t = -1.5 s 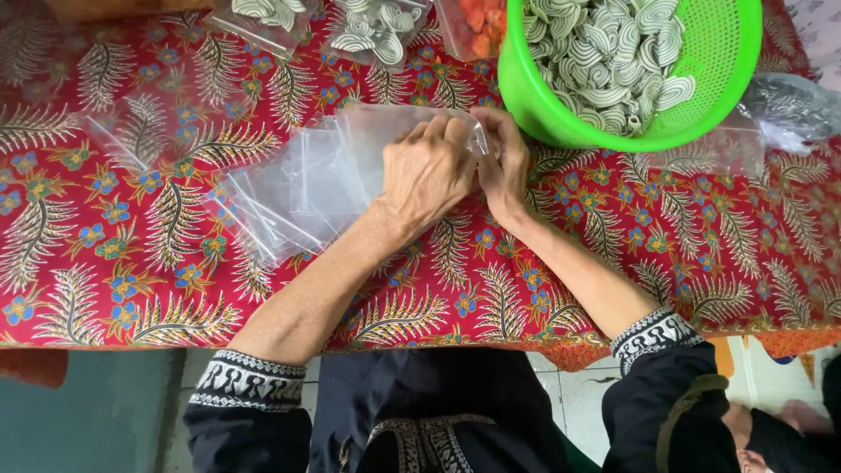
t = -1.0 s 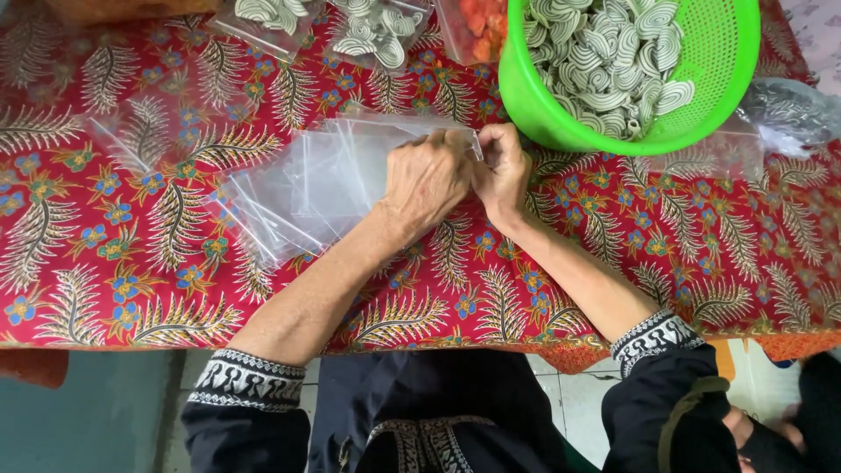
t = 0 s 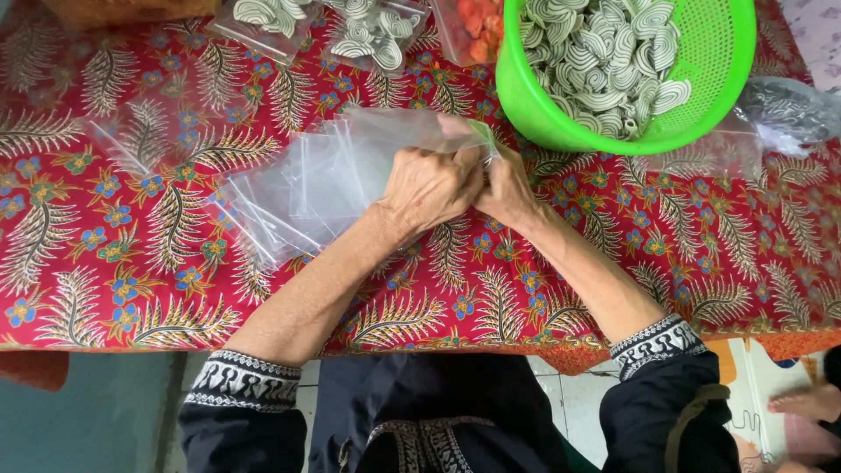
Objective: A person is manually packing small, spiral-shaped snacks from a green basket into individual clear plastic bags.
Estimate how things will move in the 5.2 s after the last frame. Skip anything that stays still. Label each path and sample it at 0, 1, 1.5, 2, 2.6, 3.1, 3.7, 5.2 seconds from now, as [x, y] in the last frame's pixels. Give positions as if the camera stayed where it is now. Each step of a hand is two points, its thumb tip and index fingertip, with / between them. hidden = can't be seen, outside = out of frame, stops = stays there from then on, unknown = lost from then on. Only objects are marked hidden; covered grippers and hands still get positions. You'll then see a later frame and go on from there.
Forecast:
clear plastic zip bag: [418, 147] [408, 119] [438, 96] [445, 102] [449, 105] [450, 107] [449, 107] [449, 100]
round spiral snack: hidden hidden hidden hidden hidden hidden [585, 18] [411, 139]
left hand: [474, 173]/[464, 167] [449, 167]/[479, 80] [497, 104]/outside [503, 129]/[492, 41] [502, 138]/[504, 53] [499, 137]/[504, 49] [509, 139]/[488, 41] [508, 127]/[505, 42]
right hand: [467, 165]/[463, 119] [478, 144]/[470, 139] [670, 8]/outside [584, 33]/outside [588, 49]/[572, 4] [562, 17]/outside [598, 15]/outside [606, 70]/[597, 55]

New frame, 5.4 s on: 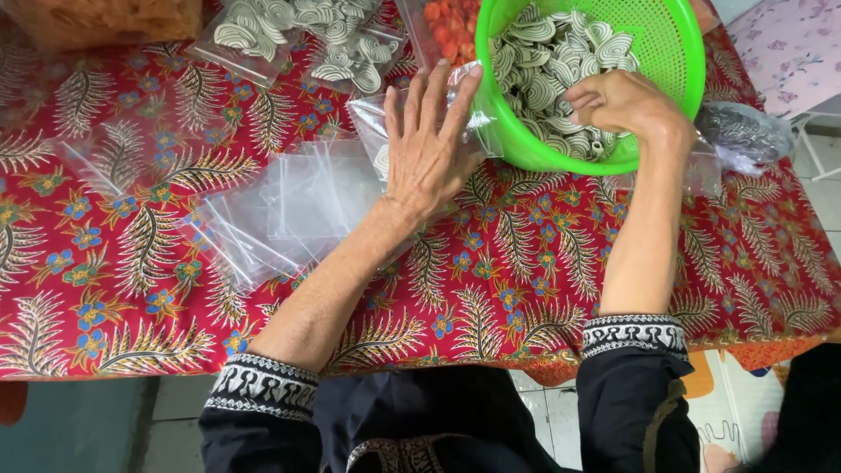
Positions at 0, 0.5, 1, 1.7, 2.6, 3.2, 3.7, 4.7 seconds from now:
clear plastic zip bag: [424, 124] [424, 126] [426, 127] [424, 120] [435, 130] [477, 66] [472, 83] [475, 102]
round spiral snack: [388, 160] [387, 162] [389, 163] hidden hidden [435, 103] [444, 125] [443, 149]
fan-shaped spiral snack: hidden hidden hidden [536, 60] [492, 75] [461, 85] [474, 111] [475, 125]
left hand: [479, 152]/[473, 73] [483, 155]/[473, 76] [484, 156]/[476, 76] [485, 155]/[458, 65] [496, 161]/[453, 62] [427, 87]/[344, 40] [447, 109]/[447, 102] [458, 134]/[455, 121]
right hand: [584, 120]/[567, 98] [578, 120]/[537, 71] [543, 114]/[528, 96] [546, 72]/[551, 51] [482, 95]/[472, 78] [547, 56]/[541, 31] [546, 61]/[543, 35] [518, 121]/[493, 86]

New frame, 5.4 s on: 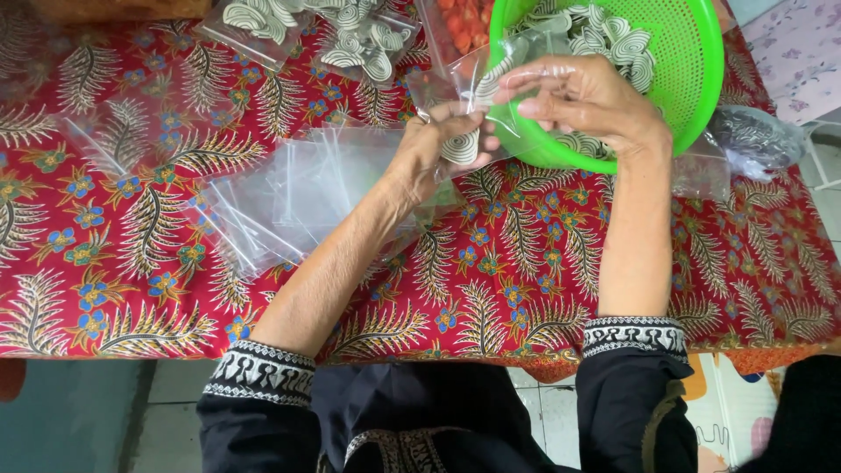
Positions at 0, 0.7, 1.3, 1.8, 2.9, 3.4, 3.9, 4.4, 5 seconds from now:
clear plastic zip bag: [489, 100] [488, 99] [488, 92] [487, 91] [494, 101] [495, 104] [496, 109] stops
fan-shaped spiral snack: [490, 85] [488, 108] [498, 112] [499, 111] [470, 85] [474, 83] [465, 89] stops
left hand: [481, 121]/[483, 112] [481, 121]/[482, 115] [481, 120]/[481, 111] [485, 127]/[484, 111] [489, 125]/[492, 113] [492, 130]/[494, 106] [495, 131]/[498, 109] [485, 108]/[495, 110] [489, 113]/[502, 109]
right hand: [520, 113]/[500, 84] [525, 122]/[498, 92] [518, 96]/[500, 76] [513, 107]/[502, 79] [521, 110]/[497, 65] [514, 114]/[497, 96] [514, 116]/[489, 88] [515, 113]/[492, 96] [517, 119]/[490, 99]

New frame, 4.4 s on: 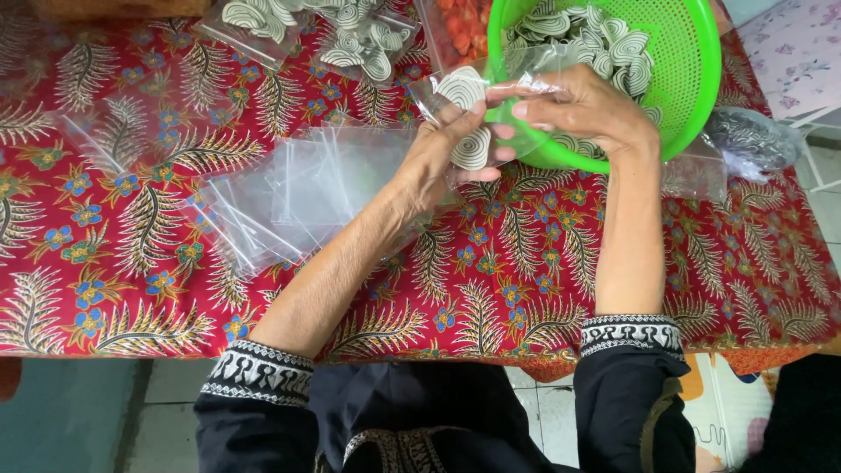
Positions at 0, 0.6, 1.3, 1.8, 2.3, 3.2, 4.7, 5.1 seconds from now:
clear plastic zip bag: [497, 108] [499, 114] [489, 90] [473, 75] [478, 80] [488, 88] [484, 97] [489, 100]
round spiral snack: [470, 148] [473, 151] [457, 136] [442, 125] [448, 130] [454, 137] [455, 140] [458, 144]
fan-shaped spiral snack: [461, 88] [461, 93] [443, 77] [421, 69] [429, 72] [439, 77] [444, 83] [449, 82]
half-moon spiral snack: hidden hidden hidden hidden [604, 60] [553, 65] [496, 107] [502, 111]
left hand: [485, 108]/[495, 111] [489, 113]/[502, 109] [467, 92]/[488, 83] [449, 84]/[467, 76] [455, 91]/[475, 84] [463, 98]/[483, 88] [472, 101]/[488, 103] [474, 107]/[490, 104]
right hand: [514, 113]/[492, 96] [517, 119]/[489, 100] [565, 69]/[547, 47] [582, 121]/[556, 109] [595, 58]/[595, 38] [570, 66]/[566, 33] [536, 86]/[527, 37] [530, 96]/[521, 41]

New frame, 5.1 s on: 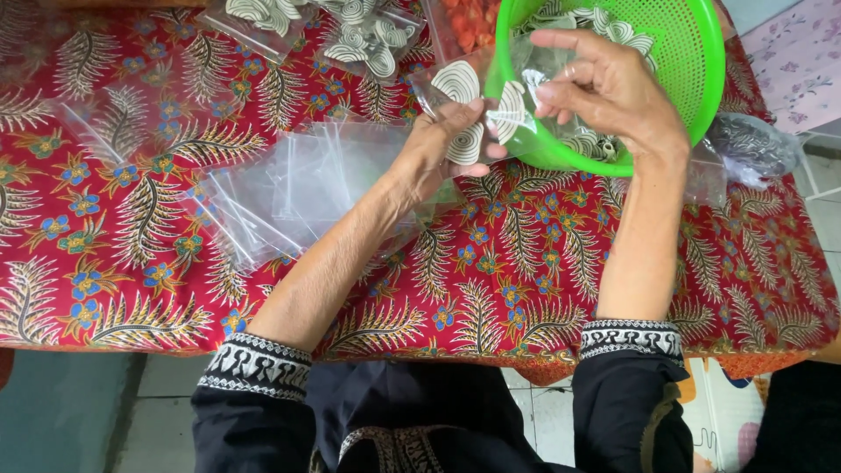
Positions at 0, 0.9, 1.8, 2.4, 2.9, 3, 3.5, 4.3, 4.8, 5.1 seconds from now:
fan-shaped spiral snack: [456, 81] [455, 86] [444, 81] [444, 85] [439, 84] [439, 83] [442, 83] [450, 83] stops
half-moon spiral snack: [509, 112] [490, 83] [518, 66] [492, 82] [496, 79] [495, 79] [488, 101] [496, 92] stops
left hand: [481, 107]/[496, 105] [492, 112]/[502, 117] [481, 109]/[487, 101] [479, 115]/[477, 113] [477, 109]/[479, 110] [476, 109]/[479, 112] [480, 111]/[477, 113] [484, 104]/[491, 100] [469, 104]/[487, 103] [464, 115]/[472, 109]
right hand: [538, 97]/[530, 41] [529, 117]/[517, 35] [539, 73]/[533, 19] [521, 112]/[499, 44] [551, 68]/outside [539, 83]/[547, 0] [531, 85]/[521, 38] [516, 92]/[510, 67] [524, 94]/[518, 68] [526, 95]/[516, 70]

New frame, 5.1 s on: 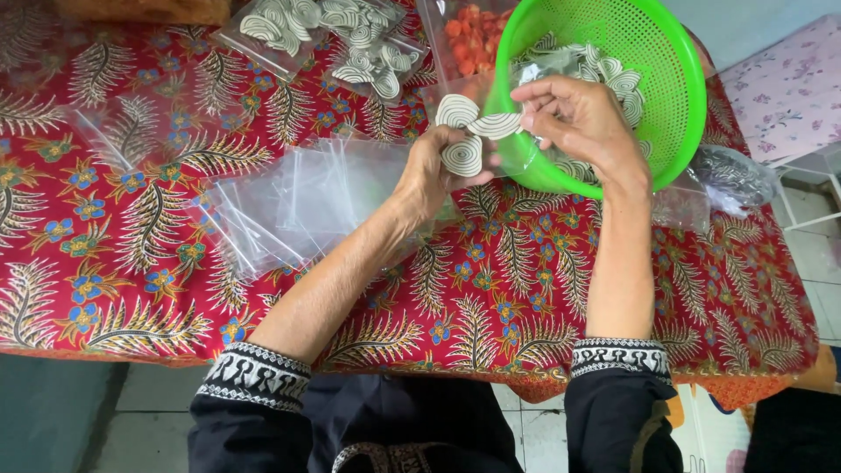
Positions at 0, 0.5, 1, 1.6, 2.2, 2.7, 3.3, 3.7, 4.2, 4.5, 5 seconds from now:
clear plastic zip bag: [505, 121] [503, 114] [497, 124] [497, 132] [499, 128] [495, 127] [498, 128] [498, 131] [499, 132] [499, 121] [490, 108]
round spiral snack: [461, 156] [461, 147] [459, 155] [458, 161] [458, 162] [453, 158] [459, 162] [462, 164] [462, 163] [457, 158] [445, 149]
fan-shaped spiral snack: [456, 112] [454, 100] [448, 107] [447, 113] [448, 107] [444, 103] [448, 108] [450, 109] [449, 110] [444, 104] [428, 96]
half-moon spiral snack: [495, 126] [491, 119] [490, 134] [487, 147] [489, 147] [484, 140] [478, 124] [475, 130] [474, 130] [471, 124] [457, 116]
left hand: [463, 140]/[471, 135] [460, 123]/[462, 124] [468, 124]/[478, 116] [474, 135]/[478, 135] [477, 135]/[473, 134] [471, 131]/[475, 127] [478, 136]/[482, 138] [482, 140]/[486, 138] [479, 135]/[483, 135] [474, 128]/[477, 131] [458, 118]/[467, 113]
right hand: [523, 124]/[514, 100] [517, 116]/[513, 89] [516, 119]/[503, 88] [518, 151]/[504, 88] [519, 163]/[500, 85] [522, 137]/[508, 79] [529, 128]/[523, 63] [520, 136]/[516, 70] [519, 141]/[508, 73] [555, 112]/[550, 52] [576, 146]/[566, 128]

